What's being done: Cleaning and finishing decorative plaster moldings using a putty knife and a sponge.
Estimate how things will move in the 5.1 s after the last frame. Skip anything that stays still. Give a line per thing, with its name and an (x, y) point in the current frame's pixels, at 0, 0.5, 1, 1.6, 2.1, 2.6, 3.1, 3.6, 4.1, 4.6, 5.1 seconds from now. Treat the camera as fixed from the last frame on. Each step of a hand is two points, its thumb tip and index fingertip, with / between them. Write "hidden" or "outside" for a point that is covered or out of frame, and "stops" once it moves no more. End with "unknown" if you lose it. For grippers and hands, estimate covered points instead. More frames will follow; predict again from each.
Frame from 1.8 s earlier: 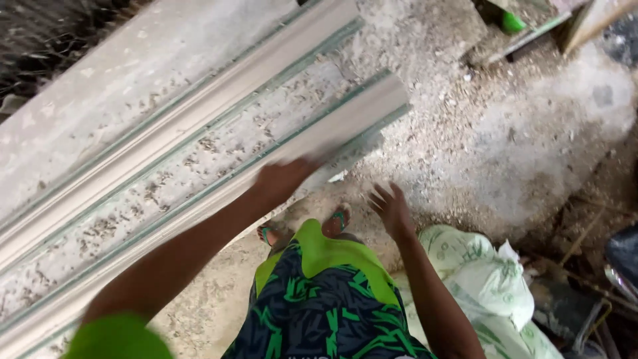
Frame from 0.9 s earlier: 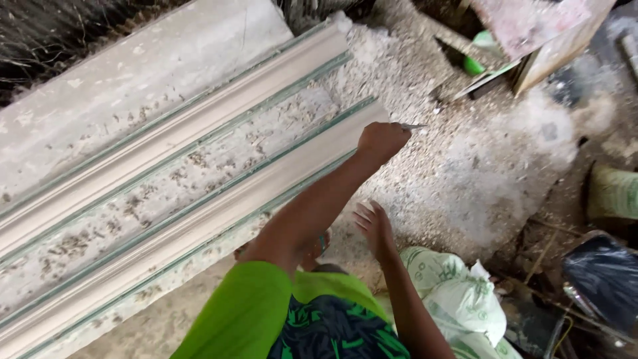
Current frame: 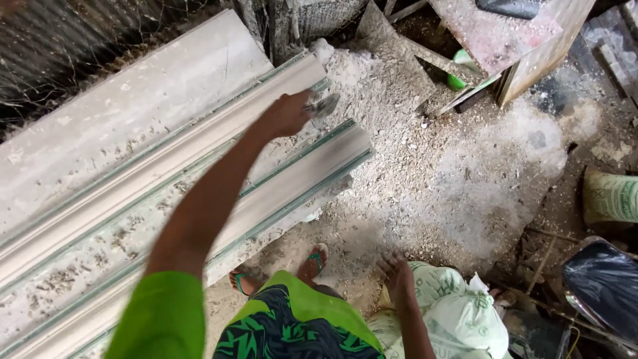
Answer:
putty knife with purple and yellow handle: (319, 106) (315, 117) (318, 122) (294, 122) (264, 138) outside outside outside outside outside outside
left hand: (309, 114)/(317, 98) (312, 120)/(306, 123) (318, 134)/(306, 128) (281, 124)/(282, 123) (255, 141)/(253, 154) outside outside outside outside outside outside
right hand: (398, 258)/(393, 250) (407, 263)/(399, 256) (414, 258)/(408, 252) (366, 236)/(358, 227) (361, 239)/(352, 229) (230, 260)/(228, 250) outside outside outside outside unknown

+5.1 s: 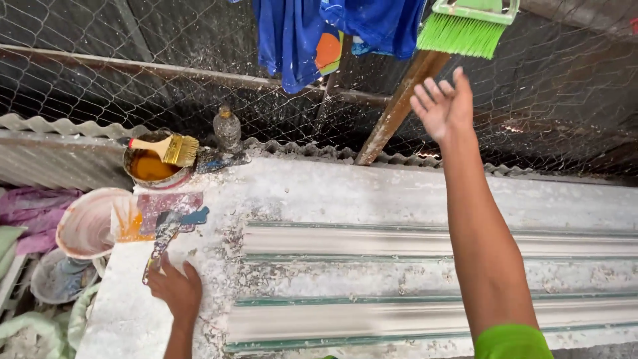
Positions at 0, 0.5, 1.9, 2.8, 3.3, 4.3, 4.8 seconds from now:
green hand brush: (467, 24) (475, 44) (217, 264) (310, 253) (257, 192) (265, 179) (293, 175)
left hand: (184, 265)/(164, 255) (193, 338)/(174, 327) (219, 266)/(229, 275) (309, 253)/(298, 250) (257, 191)/(258, 189) (267, 173)/(273, 185) (298, 174)/(297, 179)
right hand: (458, 69)/(440, 87) (489, 41)/(479, 25) (371, 292)/(367, 284) (374, 290)/(369, 284) (387, 284)/(381, 279) (400, 290)/(396, 281) (398, 286)/(395, 278)

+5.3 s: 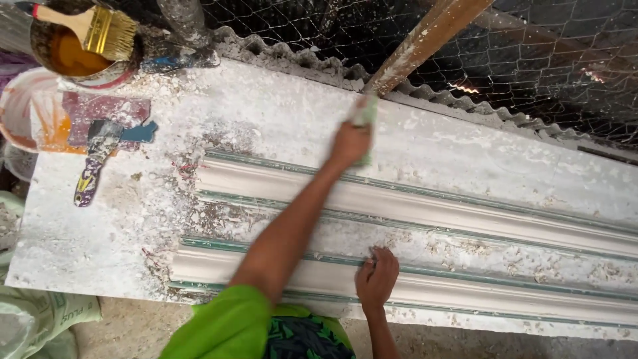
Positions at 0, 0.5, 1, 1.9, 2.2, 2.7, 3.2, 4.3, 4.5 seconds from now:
green hand brush: (365, 125) (328, 181) (364, 198) (286, 224) (299, 215) (307, 285) (322, 349) outside (330, 337)
left hand: (369, 127)/(367, 136) (319, 170)/(311, 158) (365, 195)/(357, 167) (290, 227)/(293, 236) (299, 244)/(301, 245) (299, 297)/(307, 294) (310, 346)/(304, 324) outside/(424, 341) (354, 350)/(355, 339)
right hand: (374, 261)/(373, 250) (371, 263)/(371, 251) (369, 266)/(370, 253) (448, 261)/(451, 243) (429, 282)/(429, 258) (406, 299)/(411, 276) (388, 323)/(393, 298) outside/(490, 332) outside/(530, 336)

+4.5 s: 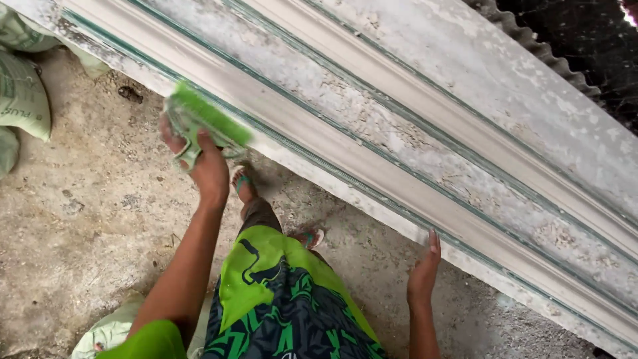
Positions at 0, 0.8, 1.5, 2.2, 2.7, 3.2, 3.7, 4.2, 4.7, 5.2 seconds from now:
green hand brush: (204, 123) (369, 167) (315, 69) outside outside outside (457, 71) (528, 116) outside (484, 55)
left hand: (228, 152)/(237, 152) (369, 146)/(357, 159) (305, 108)/(307, 104) outside outside outside (456, 58)/(450, 61) (531, 103)/(533, 92) outside (481, 58)/(464, 73)
right hand: (434, 246)/(432, 229) (425, 172)/(427, 159) (433, 166)/(442, 156) (434, 160)/(440, 150) (435, 160)/(441, 152) (436, 154)/(444, 148) (460, 181)/(467, 167) (561, 163)/(569, 152) (562, 151)/(562, 142) (580, 175)/(581, 167)

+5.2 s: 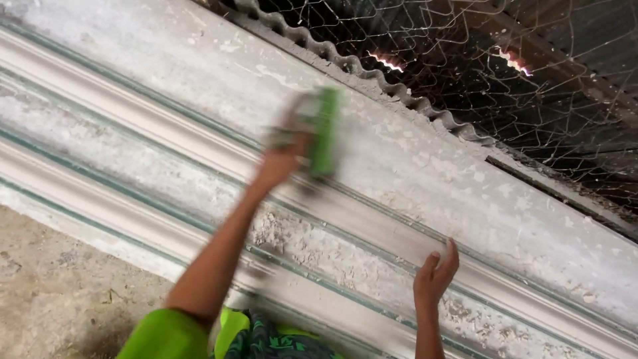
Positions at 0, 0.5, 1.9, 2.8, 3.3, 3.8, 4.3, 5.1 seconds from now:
green hand brush: (313, 133) (329, 279) (202, 232) outside outside (396, 302) (403, 288) (463, 216)
left hand: (302, 140)/(303, 149) (317, 265)/(315, 236) (190, 256)/(200, 244) outside outside (395, 313)/(392, 297) (396, 301)/(389, 273) (452, 206)/(451, 185)
right hand: (437, 253)/(448, 239) (383, 269)/(392, 250) (403, 358)/(404, 336) outside outside (459, 349)/(464, 328) (470, 336)/(480, 319) (481, 342)/(490, 325)

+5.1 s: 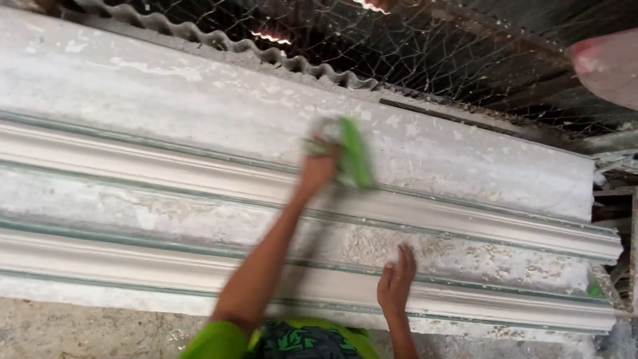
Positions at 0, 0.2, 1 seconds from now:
green hand brush: (343, 153) (156, 77) (362, 157)
left hand: (330, 146)/(325, 127) (193, 85)/(168, 71) (363, 163)/(358, 157)
right hand: (392, 264)/(399, 247) (408, 270)/(416, 253) (519, 280)/(522, 266)

